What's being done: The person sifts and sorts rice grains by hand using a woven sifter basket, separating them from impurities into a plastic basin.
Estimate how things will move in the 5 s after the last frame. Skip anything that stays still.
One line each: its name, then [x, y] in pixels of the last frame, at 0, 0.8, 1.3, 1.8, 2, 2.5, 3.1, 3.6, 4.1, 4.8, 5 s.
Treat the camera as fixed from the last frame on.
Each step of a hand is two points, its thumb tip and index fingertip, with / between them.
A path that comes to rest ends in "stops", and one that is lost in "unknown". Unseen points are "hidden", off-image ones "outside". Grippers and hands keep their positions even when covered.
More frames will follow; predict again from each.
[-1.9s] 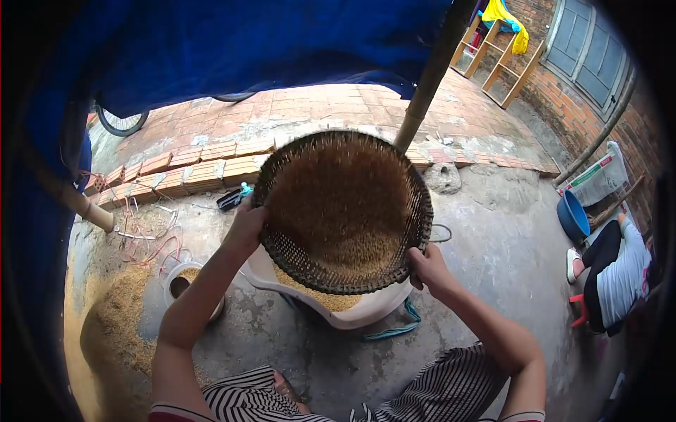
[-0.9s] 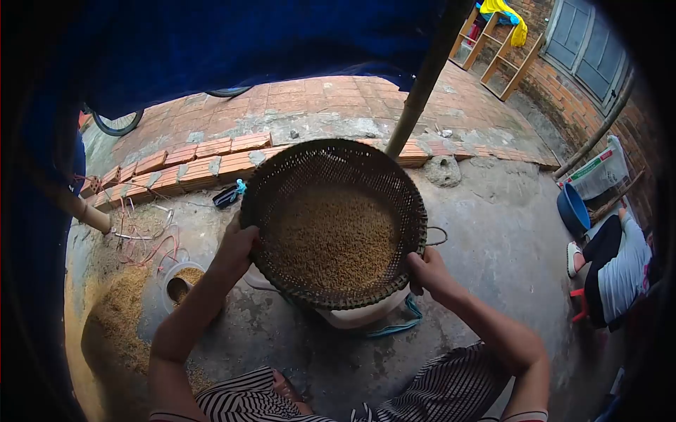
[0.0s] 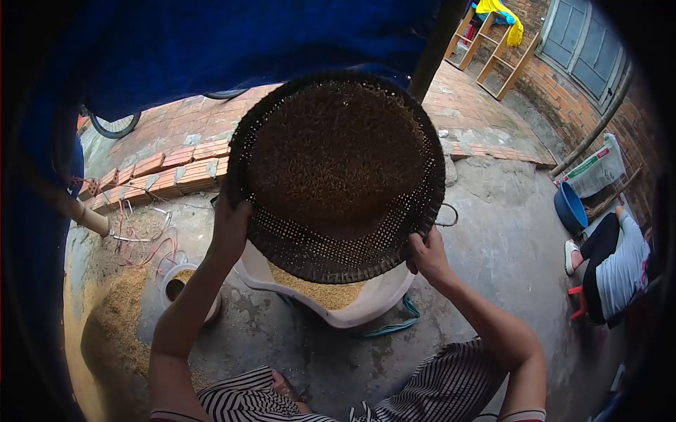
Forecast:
round woven sifter basket: [336, 178] [335, 208] [332, 171] [330, 214] [338, 166] [330, 215] [332, 242] [334, 240] [339, 230] [339, 264] [333, 226]
left hand: [247, 202]/[244, 168] [261, 215]/[265, 192] [235, 216]/[226, 174] [255, 227]/[257, 201] [242, 211]/[234, 173] [256, 231]/[255, 204] [267, 245]/[269, 233] [267, 243]/[272, 231] [266, 237]/[271, 219] [266, 270]/[272, 257] [255, 253]/[249, 214]
right hand: [412, 229]/[411, 235] [405, 244]/[403, 249] [409, 241]/[409, 236] [403, 252]/[400, 261] [412, 237]/[410, 232] [408, 251]/[404, 255] [404, 260]/[401, 270] [403, 256]/[402, 270] [416, 249]/[413, 262] [420, 275]/[418, 289] [401, 277]/[398, 284]

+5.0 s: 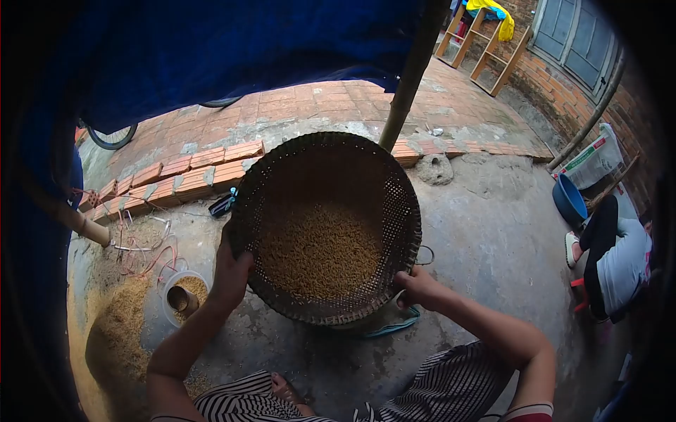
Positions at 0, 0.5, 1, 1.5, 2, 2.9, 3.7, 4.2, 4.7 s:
round woven sifter basket: [325, 228] [319, 239] [314, 243] [318, 242] [315, 242] [319, 244] [315, 243] [316, 243] [308, 245]
left hand: [250, 257]/[243, 219] [252, 249]/[257, 234] [277, 260]/[272, 247] [275, 258]/[269, 246] [276, 259]/[269, 247] [275, 258]/[267, 247] [273, 256]/[264, 248] stops
right hand: [397, 276]/[394, 284] [386, 262]/[385, 271] [365, 274]/[362, 262] [297, 258]/[308, 240] [342, 249]/[332, 237] [315, 279]/[325, 262] [335, 236]/[333, 223] [337, 245]/[332, 234] [303, 278]/[293, 268]

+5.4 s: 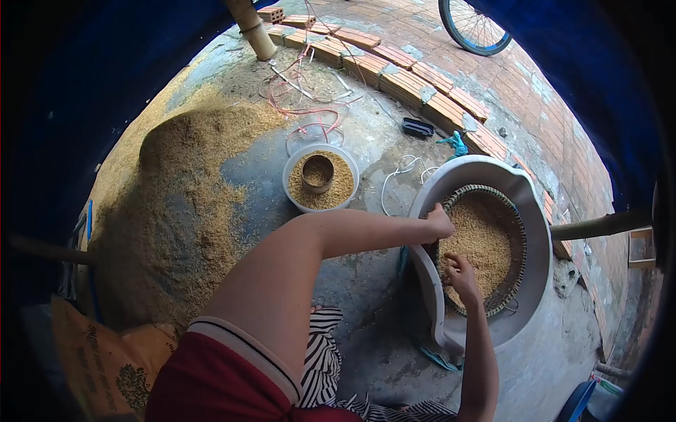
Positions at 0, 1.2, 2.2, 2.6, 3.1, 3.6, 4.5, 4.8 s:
round woven sifter basket: [481, 251] [480, 249] [480, 253] [486, 251] [521, 241] [563, 246] [501, 266] [585, 251]
left hand: [448, 227]/[437, 208] [446, 225]/[435, 206] [445, 229]/[439, 209] [447, 223]/[450, 211] [478, 205]/[479, 193] [508, 204]/[521, 171] [457, 211]/[467, 202] [514, 195]/[525, 159]
right hand: [449, 271]/[449, 258] [469, 276]/[480, 266] [494, 284]/[501, 272] [500, 324]/[504, 318] [536, 290]/[535, 285] [543, 325]/[558, 315] [518, 322]/[532, 312] [570, 343]/[584, 333]

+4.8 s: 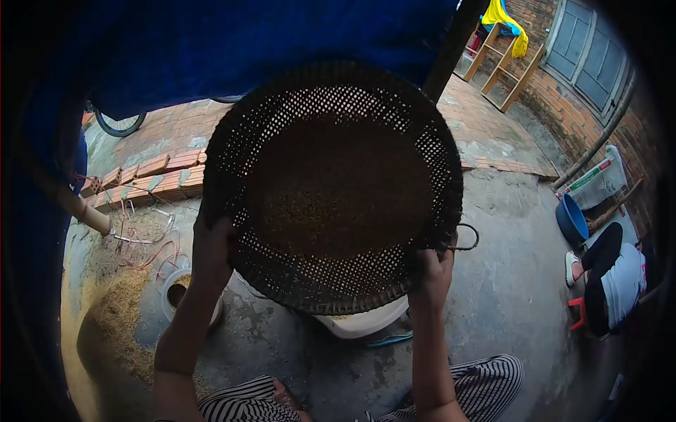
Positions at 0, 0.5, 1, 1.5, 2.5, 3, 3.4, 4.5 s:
round woven sifter basket: [333, 188] [328, 238] [324, 253] [331, 217] [337, 234] [336, 253] [335, 183] [332, 238]
left hand: [230, 224]/[228, 191] [253, 240]/[259, 220] [258, 248]/[262, 238] [261, 220]/[263, 196] [265, 234]/[268, 211] [269, 247]/[273, 237] [245, 216]/[243, 184] [261, 237]/[265, 223]
right hand: [424, 244]/[437, 220] [399, 266]/[407, 246] [384, 273]/[393, 255] [404, 247]/[415, 225] [404, 266]/[412, 249] [399, 271]/[409, 252] [410, 245]/[426, 219] [400, 268]/[411, 249]

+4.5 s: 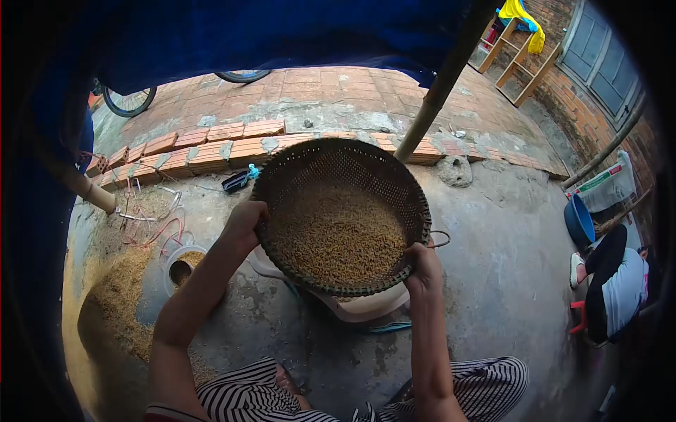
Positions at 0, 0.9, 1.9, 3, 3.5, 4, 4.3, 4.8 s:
round woven sifter basket: [341, 216] [342, 239] [342, 239] [343, 238] [340, 242] [338, 242] stops
left hand: [268, 212]/[272, 198] [319, 244]/[322, 235] [323, 242]/[327, 239] [338, 226]/[341, 222] [342, 218]/[339, 219] [327, 202]/[328, 201] [290, 176]/[278, 160] [285, 242]/[287, 227]
right hand: [409, 252]/[421, 233] [387, 261]/[396, 251] [387, 260]/[396, 251] [388, 259]/[400, 252] [388, 259]/[399, 250] [387, 255]/[395, 244] stops

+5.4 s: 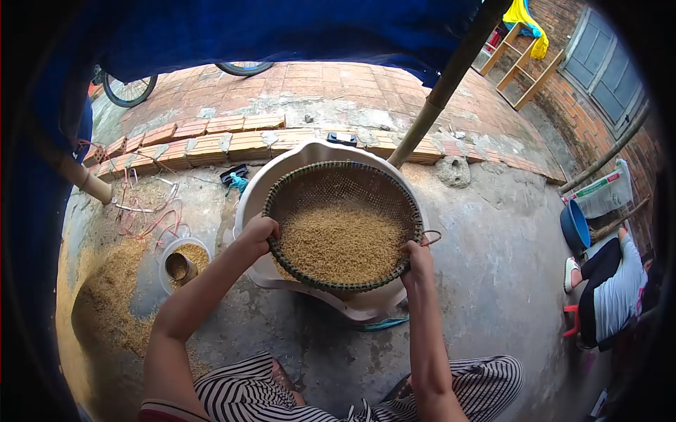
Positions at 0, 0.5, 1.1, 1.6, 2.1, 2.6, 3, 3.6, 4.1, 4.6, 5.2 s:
round woven sifter basket: [343, 226] [343, 212] [335, 207] [345, 167] [348, 168] [337, 211] [346, 187] [347, 155] [345, 171] [334, 221] [333, 229]
left hand: [274, 228]/[280, 208] [273, 210]/[276, 192] [266, 207]/[269, 196] [263, 193]/[263, 165] [262, 198]/[261, 165] [264, 214]/[269, 193] [269, 194]/[273, 170] [257, 183]/[249, 145] [260, 194]/[252, 155] [265, 220]/[270, 204] [276, 223]/[277, 210]
right hand: [404, 245]/[414, 224] [408, 234]/[419, 214] [400, 237]/[411, 212] [416, 221]/[432, 196] [416, 230]/[434, 202] [401, 245]/[413, 226] [413, 225]/[428, 201] [416, 219]/[433, 193] [414, 231]/[426, 205] [397, 255]/[409, 233] [387, 250]/[392, 240]

